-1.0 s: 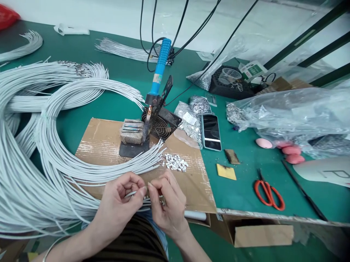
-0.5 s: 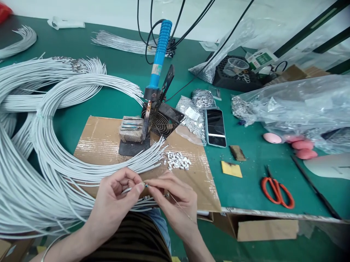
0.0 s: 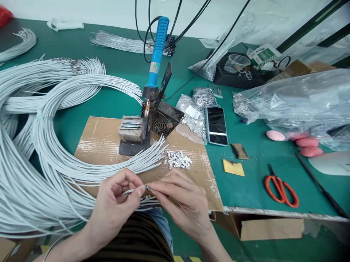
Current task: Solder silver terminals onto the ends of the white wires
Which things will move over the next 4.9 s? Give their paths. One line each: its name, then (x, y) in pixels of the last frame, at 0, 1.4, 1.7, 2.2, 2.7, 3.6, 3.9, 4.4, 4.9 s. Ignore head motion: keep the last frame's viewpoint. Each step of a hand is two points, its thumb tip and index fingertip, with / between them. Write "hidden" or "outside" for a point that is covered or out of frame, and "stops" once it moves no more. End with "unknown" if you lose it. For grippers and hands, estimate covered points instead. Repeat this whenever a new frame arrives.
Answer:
white wire: (127, 191) (129, 172) (132, 169) (133, 168) (134, 169) (131, 157) (129, 153) (129, 148) (129, 147)
thin solder wire: (186, 213) (193, 181) (179, 176) (179, 175) (181, 176) (176, 176) (171, 170) (169, 164) (171, 163)
small silver terminal: (147, 187) (147, 171) (149, 166) (149, 167) (150, 168) (146, 154) (145, 148) (144, 144) (144, 143)
left hand: (145, 186)/(140, 192) (143, 167)/(142, 172) (145, 165)/(144, 171) (146, 165)/(145, 169) (146, 166)/(147, 170) (139, 154)/(140, 158) (139, 148)/(139, 153) (141, 144)/(139, 148) (140, 143)/(139, 146)
right hand: (153, 186)/(145, 188) (167, 162)/(166, 161) (152, 163)/(148, 161) (152, 165)/(147, 159) (152, 166)/(148, 159) (165, 158)/(163, 169) (155, 154)/(155, 162) (152, 150)/(154, 157) (153, 148)/(154, 155)

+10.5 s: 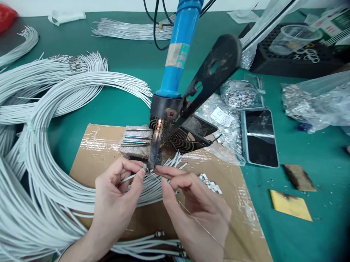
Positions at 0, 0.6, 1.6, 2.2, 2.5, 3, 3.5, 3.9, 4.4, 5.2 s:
white wire: (127, 178) (126, 178) (127, 197) (128, 189) (130, 184) (130, 182) (129, 182) stops
thin solder wire: (191, 215) (191, 215) (194, 226) (196, 233) (190, 222) (189, 218) stops
small silver terminal: (151, 170) (151, 171) (146, 193) (148, 183) (150, 174) stops
left hand: (142, 168)/(141, 175) (142, 168)/(141, 175) (143, 184)/(140, 195) (141, 175)/(143, 185) (143, 172)/(144, 179) (143, 170)/(144, 177) (143, 169)/(144, 177) (141, 170)/(142, 177) (143, 169)/(144, 178) (141, 168)/(141, 176)
right hand: (162, 181)/(165, 195) (161, 180)/(164, 193) (203, 193)/(185, 197) (171, 192)/(167, 205) (166, 184)/(165, 199) (164, 182)/(163, 195) stops

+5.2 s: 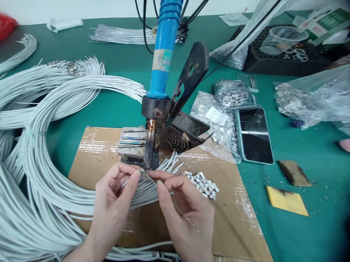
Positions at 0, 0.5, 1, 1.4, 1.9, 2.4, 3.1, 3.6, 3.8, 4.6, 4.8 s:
white wire: (124, 184) (125, 183) (125, 184) (125, 183) (123, 184) (125, 188) (128, 212) (130, 210) (130, 210) (130, 214) (130, 215)
thin solder wire: (184, 215) (185, 215) (185, 216) (185, 215) (184, 216) (193, 222) (193, 259) (188, 257) (187, 256) (194, 244) (194, 240)
small silver terminal: (144, 173) (145, 173) (145, 175) (145, 173) (143, 175) (143, 180) (150, 209) stops
left hand: (138, 169)/(138, 176) (140, 169)/(140, 176) (142, 171)/(139, 177) (142, 170)/(140, 178) (141, 170)/(138, 177) (139, 173)/(138, 181) (144, 195)/(143, 207) (145, 196)/(143, 210) (145, 195)/(143, 208) (150, 199)/(144, 216) (153, 202)/(145, 219)
right hand: (159, 182)/(159, 196) (159, 181)/(159, 194) (158, 181)/(159, 196) (159, 180)/(159, 195) (158, 181)/(159, 196) (208, 180)/(187, 186) (161, 208)/(154, 213) (161, 207)/(153, 211) (160, 207)/(152, 213) (159, 209)/(152, 223) (158, 207)/(148, 216)

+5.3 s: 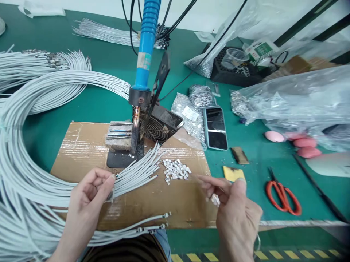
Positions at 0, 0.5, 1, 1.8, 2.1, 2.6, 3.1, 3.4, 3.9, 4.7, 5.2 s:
white wire: (101, 188) (95, 184) (105, 165) (112, 168) (113, 167) (113, 172) (102, 176) (102, 174) (106, 178) (116, 184) (119, 184)
thin solder wire: (258, 240) hidden hidden (165, 179) (164, 187) (160, 200) hidden hidden hidden (179, 195) (174, 193)
yellow sponge: (234, 175) (233, 175) (146, 158) (136, 165) (137, 162) (143, 171) (239, 183) stops
left hand: (116, 173)/(113, 182) (104, 176)/(103, 176) (124, 163)/(119, 153) (127, 165)/(127, 161) (126, 162)/(130, 158) (128, 170)/(124, 163) (117, 165)/(112, 173) (117, 167)/(112, 173) (120, 169)/(117, 176) (130, 175)/(128, 188) (134, 176)/(133, 187)
right hand: (232, 178)/(198, 178) (239, 169)/(249, 179) (153, 159)/(163, 161) (141, 165)/(147, 167) (142, 167)/(142, 170) (148, 168)/(159, 171) (290, 195)/(272, 203) (154, 167)/(150, 167) (142, 159)/(139, 160) (147, 178)/(145, 176) (141, 177)/(137, 176)

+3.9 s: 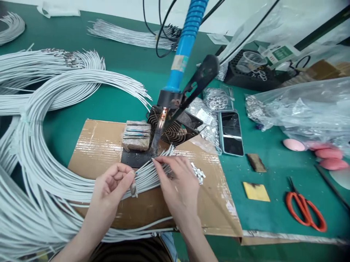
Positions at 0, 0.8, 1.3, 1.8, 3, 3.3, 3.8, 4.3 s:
white wire: (124, 177) (134, 184) (137, 184) (137, 183) (133, 166) stops
thin solder wire: hidden (200, 198) (196, 197) (194, 193) (185, 190) stops
small silver terminal: hidden (163, 181) (157, 179) (156, 179) (153, 159) stops
left hand: (138, 169)/(134, 175) (148, 175)/(145, 188) (152, 177)/(151, 187) (149, 175)/(150, 187) (144, 159)/(145, 165) (146, 156)/(147, 162) (144, 155)/(146, 162) (143, 156)/(145, 162)
right hand: (156, 159)/(153, 161) (165, 179)/(162, 178) (159, 178)/(156, 177) (157, 175)/(155, 175) (166, 166)/(168, 178) stops

